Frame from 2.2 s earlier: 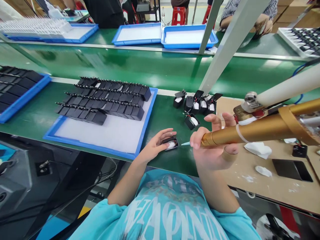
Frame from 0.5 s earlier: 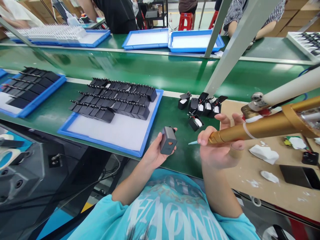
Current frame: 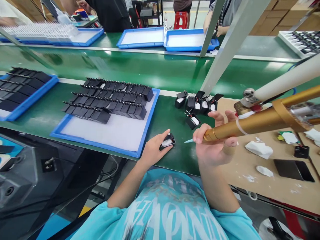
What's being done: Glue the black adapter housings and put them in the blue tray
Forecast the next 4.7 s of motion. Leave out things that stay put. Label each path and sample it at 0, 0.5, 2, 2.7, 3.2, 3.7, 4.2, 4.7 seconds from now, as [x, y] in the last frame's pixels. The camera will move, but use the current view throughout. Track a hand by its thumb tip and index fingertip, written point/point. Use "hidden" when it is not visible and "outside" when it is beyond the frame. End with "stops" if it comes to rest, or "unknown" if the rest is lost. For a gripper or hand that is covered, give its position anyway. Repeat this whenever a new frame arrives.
gold glue dispenser with blue nozzle: [245, 126] [238, 126] [229, 128] [231, 128] [233, 127] [244, 125] [247, 126] [249, 126]
black adapter housing: [167, 142] [167, 143] [173, 146] [174, 146] [171, 142] [170, 139] [175, 141] [173, 142]
left hand: [171, 147]/[169, 130] [172, 148]/[169, 136] [180, 148]/[176, 139] [181, 148]/[176, 139] [177, 145]/[172, 136] [172, 136]/[175, 131] [176, 142]/[180, 137] [175, 140]/[177, 132]
right hand: [234, 136]/[225, 114] [224, 137]/[218, 113] [217, 141]/[205, 115] [218, 141]/[205, 118] [221, 142]/[210, 115] [236, 138]/[223, 115] [242, 138]/[227, 120] [246, 139]/[231, 121]

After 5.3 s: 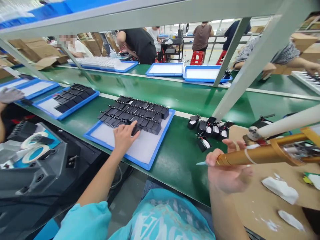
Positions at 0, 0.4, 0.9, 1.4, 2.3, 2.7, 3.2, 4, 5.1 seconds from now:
gold glue dispenser with blue nozzle: [253, 156] [253, 155] [254, 154] [257, 155] [254, 155] [254, 155] [251, 155] [245, 155] [240, 153]
black adapter housing: [193, 123] [193, 123] [188, 126] [178, 150] [175, 157] [174, 157] [179, 162] [181, 166] [185, 164]
left hand: [139, 131]/[136, 122] [152, 123]/[148, 110] [186, 130]/[189, 121] [179, 153]/[177, 143] [172, 157]/[179, 150] [172, 159]/[178, 148] [181, 168]/[183, 156] [184, 171]/[185, 160] [189, 169]/[190, 156]
right hand: [251, 167]/[239, 143] [248, 164]/[234, 147] [251, 168]/[242, 147] [252, 168]/[242, 147] [251, 166]/[239, 147] [252, 166]/[238, 150] [244, 164]/[233, 145] [238, 165]/[226, 141] [240, 167]/[223, 144]

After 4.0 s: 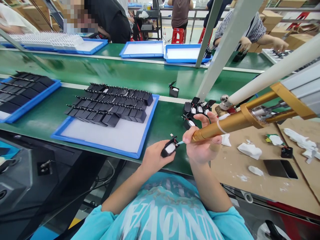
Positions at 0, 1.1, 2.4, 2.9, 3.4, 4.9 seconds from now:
gold glue dispenser with blue nozzle: [225, 125] [220, 125] [238, 126] [238, 129] [237, 133] [241, 129]
black adapter housing: [174, 91] [174, 91] [174, 91] [129, 76] [138, 77] [180, 111]
left hand: [173, 152]/[173, 143] [177, 149]/[177, 138] [176, 144]/[178, 139] [146, 93]/[140, 80] [146, 80]/[137, 66] [172, 148]/[174, 144]
right hand: [220, 136]/[208, 116] [221, 137]/[206, 118] [236, 136]/[225, 123] [235, 135]/[228, 123] [236, 141]/[224, 126] [235, 139]/[230, 123]

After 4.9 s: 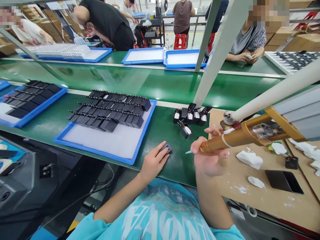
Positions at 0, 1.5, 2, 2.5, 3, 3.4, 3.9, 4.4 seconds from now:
black adapter housing: [165, 151] [158, 146] [160, 147] [156, 145] [114, 127] [111, 125] [110, 128] [110, 128]
black adapter housing: [177, 117] [177, 117] [177, 117] [177, 117] [177, 117] [177, 117] [176, 115] [162, 143]
left hand: [167, 155]/[169, 150] [159, 153]/[155, 142] [160, 153]/[157, 142] [149, 145]/[157, 140] [118, 129]/[115, 126] [114, 128]/[108, 123] [177, 124]/[178, 106] [160, 151]/[169, 137]

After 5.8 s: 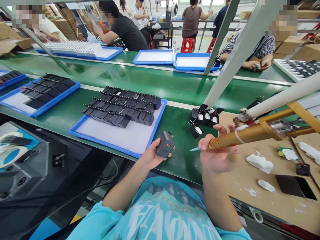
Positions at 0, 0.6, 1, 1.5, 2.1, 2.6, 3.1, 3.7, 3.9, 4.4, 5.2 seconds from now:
gold glue dispenser with blue nozzle: [243, 136] [240, 135] [235, 134] [234, 134] [229, 133] [228, 132] [239, 132] [243, 134] [244, 135] stops
black adapter housing: [166, 145] [170, 149] [171, 150] [175, 154] [177, 152] [179, 151] [174, 146] [176, 147] [176, 151] [175, 149] [174, 145]
left hand: [161, 137]/[171, 139] [174, 153]/[173, 142] [175, 154]/[175, 144] [179, 157]/[179, 148] [181, 154]/[181, 146] [184, 154]/[183, 142] [180, 148]/[180, 137] [177, 147]/[183, 141] [181, 151]/[185, 142] [181, 147]/[185, 147] [178, 146]/[182, 136]
right hand: [233, 145]/[229, 127] [231, 144]/[225, 125] [225, 143]/[218, 125] [224, 144]/[212, 132] [222, 143]/[214, 123] [225, 145]/[213, 125] [239, 143]/[222, 126] [242, 144]/[232, 129] [243, 144]/[232, 129] [244, 144]/[232, 131] [244, 144]/[235, 131]

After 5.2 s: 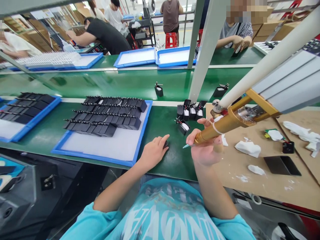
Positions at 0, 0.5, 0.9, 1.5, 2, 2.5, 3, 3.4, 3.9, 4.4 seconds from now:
gold glue dispenser with blue nozzle: [221, 126] [223, 125] [221, 126] [221, 127] [224, 130] [223, 138] [222, 135] [222, 133] [224, 129] [220, 127]
black adapter housing: [165, 145] [166, 147] [156, 146] [114, 129] [116, 132] stops
black adapter housing: [159, 91] [159, 91] [159, 91] [159, 91] [159, 91] [140, 74] [146, 90] [151, 103] [157, 119] [161, 148]
black adapter housing: [220, 91] [220, 91] [220, 91] [220, 91] [220, 91] [220, 91] [172, 80] [168, 97] [172, 112] [172, 112]
left hand: [167, 146]/[169, 135] [166, 148]/[166, 133] [150, 136]/[156, 125] [118, 129]/[109, 117] [128, 93]/[118, 78] [144, 90]/[142, 76] [173, 94]/[172, 87] [168, 105]/[170, 100] [156, 124]/[166, 111] [165, 152]/[159, 135]
right hand: [219, 136]/[210, 124] [221, 136]/[213, 124] [222, 137]/[213, 122] [220, 136]/[213, 120] [223, 139]/[213, 122] [222, 150]/[204, 128] unknown

